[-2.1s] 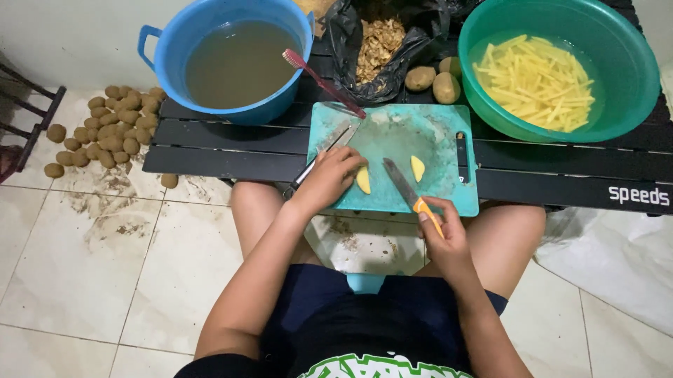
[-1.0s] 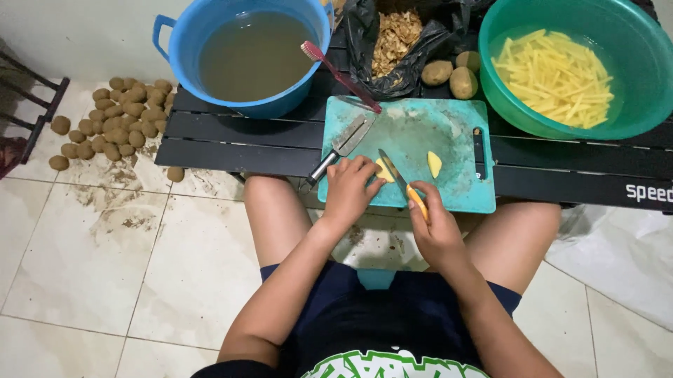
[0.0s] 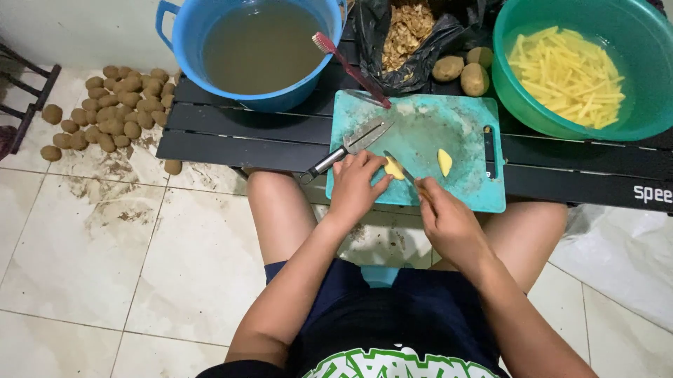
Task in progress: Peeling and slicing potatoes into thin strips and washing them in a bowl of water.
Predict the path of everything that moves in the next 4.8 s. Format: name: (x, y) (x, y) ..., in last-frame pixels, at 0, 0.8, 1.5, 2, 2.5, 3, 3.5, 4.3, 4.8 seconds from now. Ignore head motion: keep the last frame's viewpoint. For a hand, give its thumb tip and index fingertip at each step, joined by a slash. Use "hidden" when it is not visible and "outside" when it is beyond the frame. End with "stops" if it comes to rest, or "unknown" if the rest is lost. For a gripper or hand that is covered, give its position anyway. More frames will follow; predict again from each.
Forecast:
orange-handled knife: (412, 181) (434, 193) (413, 182) (434, 203) (412, 187) (423, 206) (444, 191) (431, 198) (457, 200)
yellow potato slice: (393, 169) (394, 168) (393, 170) (393, 167) (392, 168) (395, 168) (394, 167) (397, 170) (498, 93)
left hand: (390, 177)/(386, 166) (389, 178)/(387, 173) (387, 176)/(386, 173) (385, 175)/(385, 174) (387, 174)/(386, 174) (385, 174)/(385, 174) (389, 173)/(383, 172) (405, 177)/(400, 169) (506, 98)/(499, 99)
right hand: (420, 199)/(414, 187) (445, 214)/(438, 202) (424, 199)/(418, 194) (450, 226)/(442, 214) (419, 203)/(414, 196) (438, 232)/(430, 223) (462, 200)/(454, 189) (450, 206)/(440, 193) (475, 212)/(464, 198)

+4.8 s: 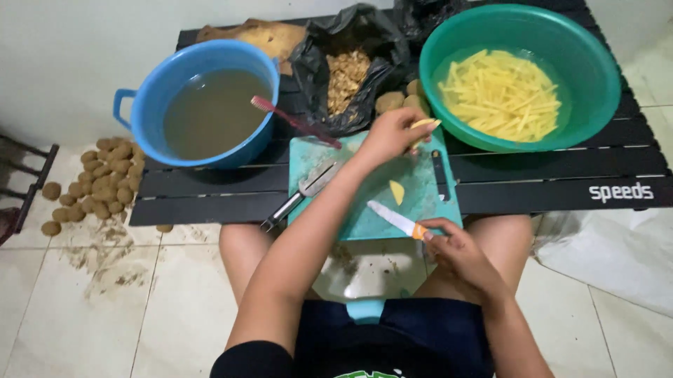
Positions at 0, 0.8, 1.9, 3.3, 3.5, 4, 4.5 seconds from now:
orange-handled knife: (410, 228) (412, 231) (424, 214) (393, 224) (388, 228) (379, 239) (375, 242)
yellow potato slice: (396, 191) (396, 191) (358, 187) (349, 216) stops
left hand: (432, 128)/(428, 128) (482, 77)/(478, 70) (352, 200)/(356, 174) (348, 200)/(350, 186) (354, 224)/(347, 209) (352, 220)/(346, 216) (351, 220)/(347, 216)
right hand: (428, 238)/(418, 224) (431, 236)/(418, 231) (437, 231)/(433, 216) (403, 240)/(402, 223) (397, 246)/(398, 228) (387, 261)/(384, 244) (382, 265)/(379, 246)

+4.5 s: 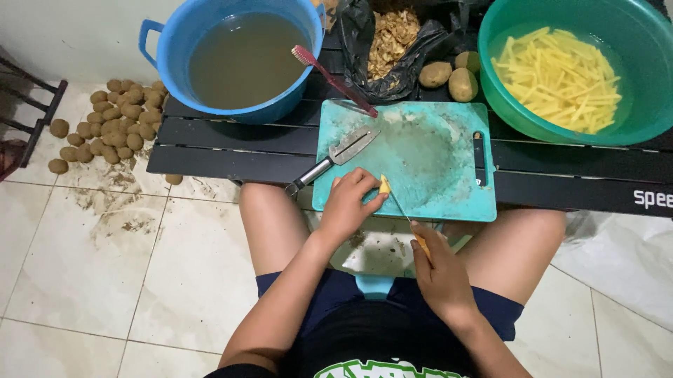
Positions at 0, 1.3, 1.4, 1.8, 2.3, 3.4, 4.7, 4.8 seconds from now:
orange-handled knife: (409, 220) (425, 210) (417, 215) (409, 216) (405, 216) (423, 212) (431, 208) (429, 212)
left hand: (385, 195)/(380, 190) (386, 197)/(377, 189) (385, 197)/(378, 189) (385, 198)/(378, 188) (385, 198)/(379, 189) (385, 198)/(378, 189) (380, 185)/(387, 173) (384, 188)/(383, 179)
right hand: (416, 245)/(412, 225) (424, 231)/(426, 213) (423, 229)/(420, 213) (416, 232)/(414, 212) (411, 229)/(407, 216) (434, 227)/(430, 211) (440, 220)/(439, 202) (438, 226)/(436, 208)

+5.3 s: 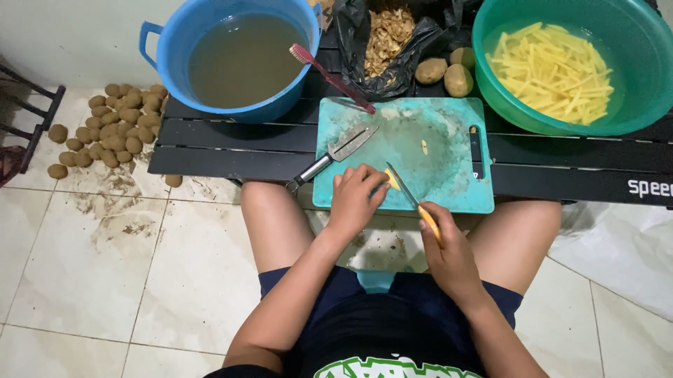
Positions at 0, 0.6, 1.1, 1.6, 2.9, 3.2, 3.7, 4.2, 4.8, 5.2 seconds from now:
orange-handled knife: (416, 205) (413, 207) (412, 208) (406, 203) (403, 205) (422, 205) (409, 208) (407, 207) (425, 195) (421, 192)
right hand: (424, 220)/(420, 201) (420, 223)/(416, 207) (418, 224)/(416, 211) (415, 235)/(406, 218) (407, 227)/(406, 209) (433, 216)/(430, 204) (414, 226)/(414, 210) (411, 224)/(409, 209) (438, 207)/(438, 192) (430, 207)/(431, 191)

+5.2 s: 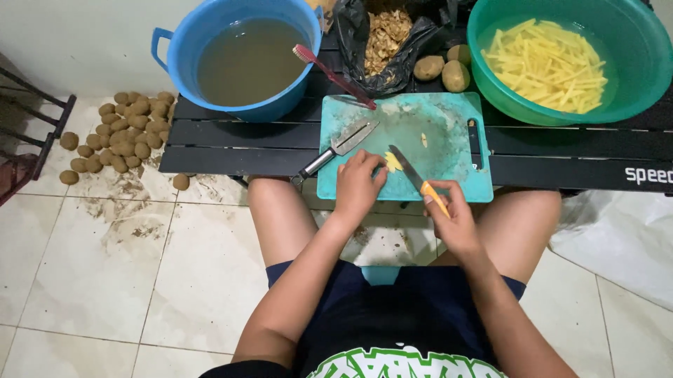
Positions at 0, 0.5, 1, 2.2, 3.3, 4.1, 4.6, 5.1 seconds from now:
orange-handled knife: (420, 184) (424, 183) (436, 187) (451, 170) (585, 115) (452, 156) stops
yellow potato slice: (392, 162) (392, 162) (393, 162) (409, 156) hidden hidden hidden hidden
whole unpeeled potato: (428, 67) (428, 67) (428, 67) (428, 67) (428, 67) (430, 65) (432, 63) (214, 9)
left hand: (386, 172)/(384, 168) (380, 171)/(381, 162) (389, 175)/(388, 162) (407, 164)/(409, 158) (390, 79)/(390, 72) (436, 65)/(438, 62) (443, 89)/(433, 58) outside
right hand: (429, 198)/(430, 183) (427, 205)/(428, 184) (454, 194)/(445, 184) (474, 168)/(458, 167) (586, 146)/(590, 122) (458, 184)/(460, 163) (507, 173)/(515, 160) (482, 175)/(488, 163)

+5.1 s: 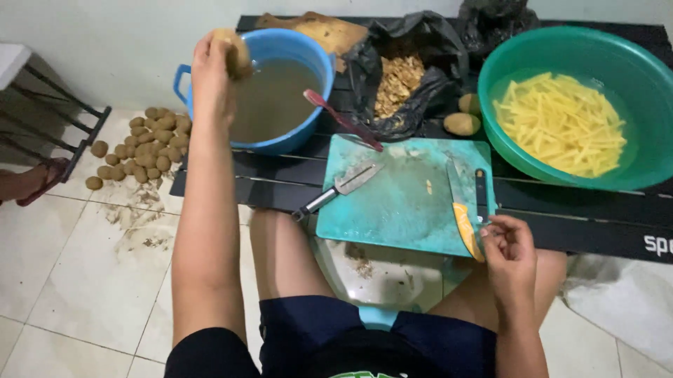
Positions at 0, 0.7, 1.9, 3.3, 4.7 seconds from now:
whole unpeeled potato: (233, 54) hidden hidden (260, 101) (256, 96)
dark red toothbrush: (343, 120) (343, 120) (337, 117) (289, 111) (279, 127)
left hand: (224, 46)/(222, 31) (287, 101)/(286, 114) (293, 104)/(287, 105) (251, 83)/(265, 98) (247, 84)/(258, 88)
right hand: (485, 231)/(493, 220) (400, 220)/(402, 208) (366, 160)/(365, 146) (306, 140)/(294, 120) (280, 147)/(276, 136)

